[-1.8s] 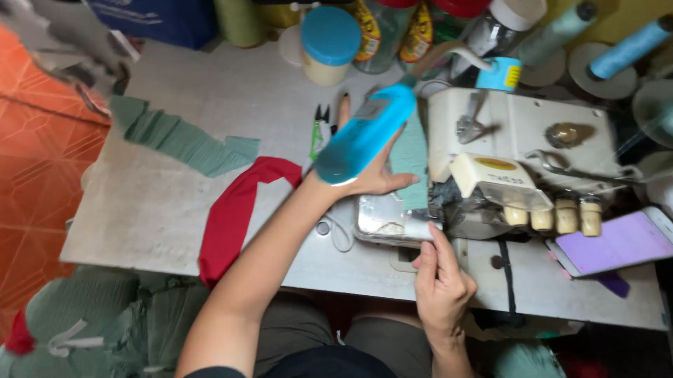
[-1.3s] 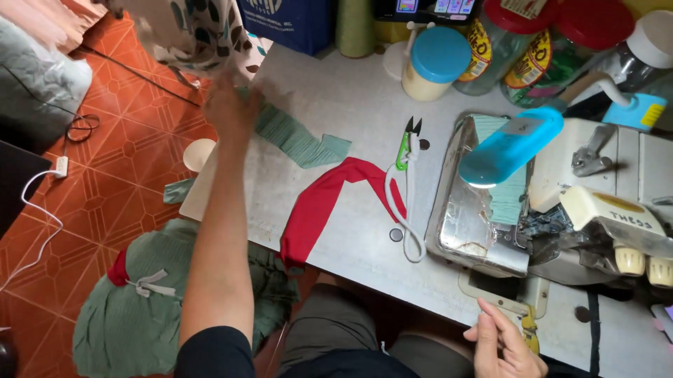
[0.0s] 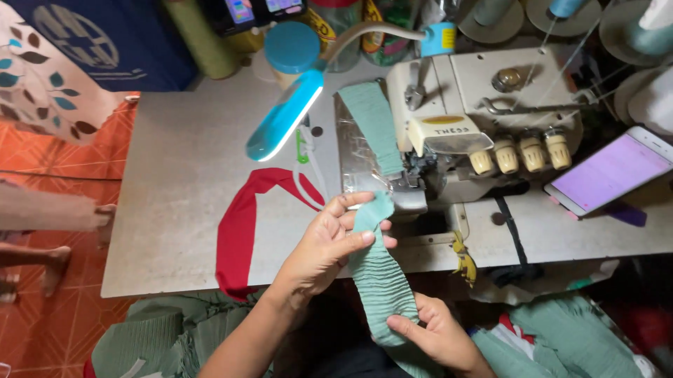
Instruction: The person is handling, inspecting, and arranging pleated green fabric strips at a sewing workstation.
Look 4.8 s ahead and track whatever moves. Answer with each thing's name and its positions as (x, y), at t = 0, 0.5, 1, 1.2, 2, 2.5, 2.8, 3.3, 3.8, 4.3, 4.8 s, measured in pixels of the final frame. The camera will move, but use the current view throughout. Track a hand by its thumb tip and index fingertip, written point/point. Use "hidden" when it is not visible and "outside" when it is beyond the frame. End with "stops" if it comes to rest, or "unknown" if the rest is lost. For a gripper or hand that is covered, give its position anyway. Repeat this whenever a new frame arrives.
pleated green fabric strip: (383, 286) (408, 270) (407, 254) (412, 242) (412, 237) (413, 223) (408, 203) (405, 194) (399, 162) (390, 135) (384, 112)
pleated green fabric strip: (373, 126) (373, 126) (373, 126) (373, 126) (373, 126) (382, 108) (374, 94) hidden hidden hidden hidden
left hand: (371, 243)/(372, 197) (407, 268)/(411, 233) (401, 218)/(402, 203) (410, 202)/(404, 197) (418, 181)/(402, 177) (402, 168)/(393, 126) (386, 134)/(374, 96) (348, 103)/(336, 90) (418, 238)/(413, 218) (406, 205)/(388, 168) (391, 127)/(392, 95)
right hand: (391, 325)/(383, 313) (407, 290)/(396, 289) (411, 286)/(396, 280) (408, 282)/(391, 274) (410, 282)/(397, 267) (406, 284)/(402, 263) (404, 278)/(407, 256) (412, 278)/(425, 246) (415, 262)/(423, 236) (415, 226)/(416, 202) (311, 224)/(299, 202)

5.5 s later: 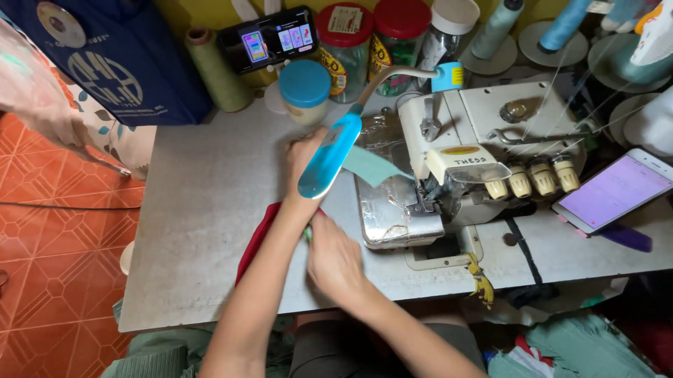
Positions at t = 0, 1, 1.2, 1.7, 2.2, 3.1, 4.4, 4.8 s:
pleated green fabric strip: (365, 165) (378, 218) (383, 219) (363, 209) (378, 254) outside outside outside
pleated green fabric strip: hidden (358, 190) (360, 192) (352, 188) (383, 195) (458, 340) outside outside
green thread snips with white cord: (309, 231) (423, 213) (425, 214) (441, 216) (463, 215) outside outside outside
left hand: (339, 146)/(333, 142) (352, 234)/(352, 232) (354, 235)/(353, 237) (335, 221)/(334, 220) (370, 271)/(376, 267) outside outside outside
right hand: (318, 244)/(313, 224) (433, 227)/(442, 225) (435, 228)/(443, 230) (445, 230)/(456, 227) (455, 232)/(461, 232) outside outside outside

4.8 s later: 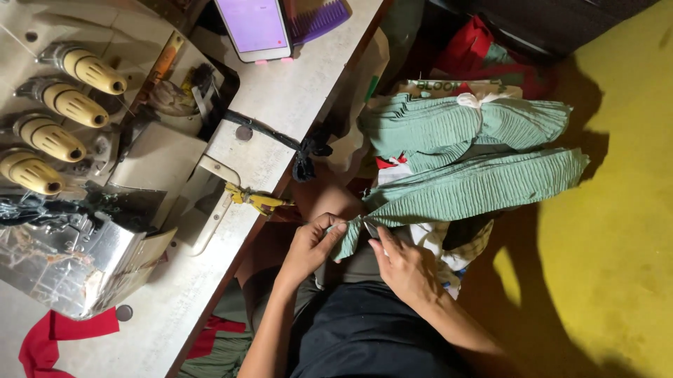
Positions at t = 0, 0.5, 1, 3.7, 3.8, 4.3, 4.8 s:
pleated green fabric strip: (347, 242) (347, 243) (444, 233) (509, 123) stops
green thread snips with white cord: (375, 235) (380, 232) (581, 205) hidden hidden hidden hidden
white fabric tie: (472, 102) (472, 102) (472, 102) (472, 102) (465, 72) (491, 51) (549, 25)
left hand: (346, 228)/(348, 232) (348, 229)/(349, 236) (355, 269)/(358, 266) (359, 238)/(369, 204) (398, 188)/(401, 166) (441, 120)/(443, 72) (473, 80)/(453, 91)
right hand: (369, 246)/(377, 232) (376, 241)/(383, 225) (553, 204)/(566, 199) (465, 55)/(477, 81) (461, 68)/(469, 77) (483, 68)/(484, 67) (550, 42)/(542, 37)

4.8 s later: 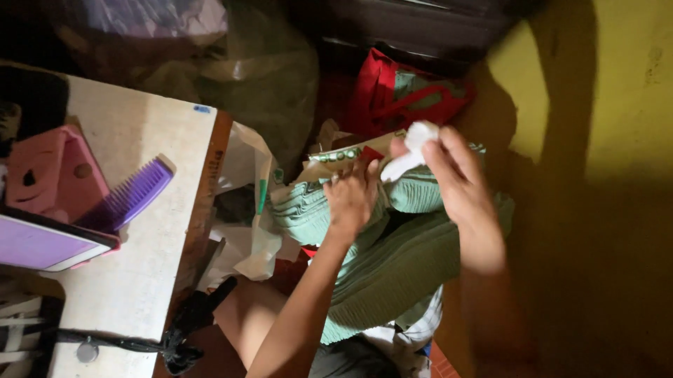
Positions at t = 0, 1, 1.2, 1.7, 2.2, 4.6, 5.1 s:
pleated green fabric strip: (410, 278) (410, 278) (410, 278) (410, 278) (421, 252) (449, 211) (415, 189)
white fabric tie: (408, 155) (396, 243) (407, 244) (425, 206) (409, 199) hidden hidden
stack of pleated green strips: (410, 273) (410, 273) (410, 273) (410, 273) (411, 248) (432, 202) (398, 188)
left hand: (380, 166)/(371, 171) (358, 154)/(357, 164) (368, 161)/(366, 169) (392, 280)/(364, 237) (388, 299)/(367, 244) (344, 240)/(345, 182) (347, 210)/(336, 171)
right hand: (425, 149)/(417, 141) (457, 329)/(452, 314) (478, 298)/(462, 291) (507, 230)/(498, 225) (479, 231)/(463, 226) (519, 173)/(525, 164) (455, 146)/(496, 158)

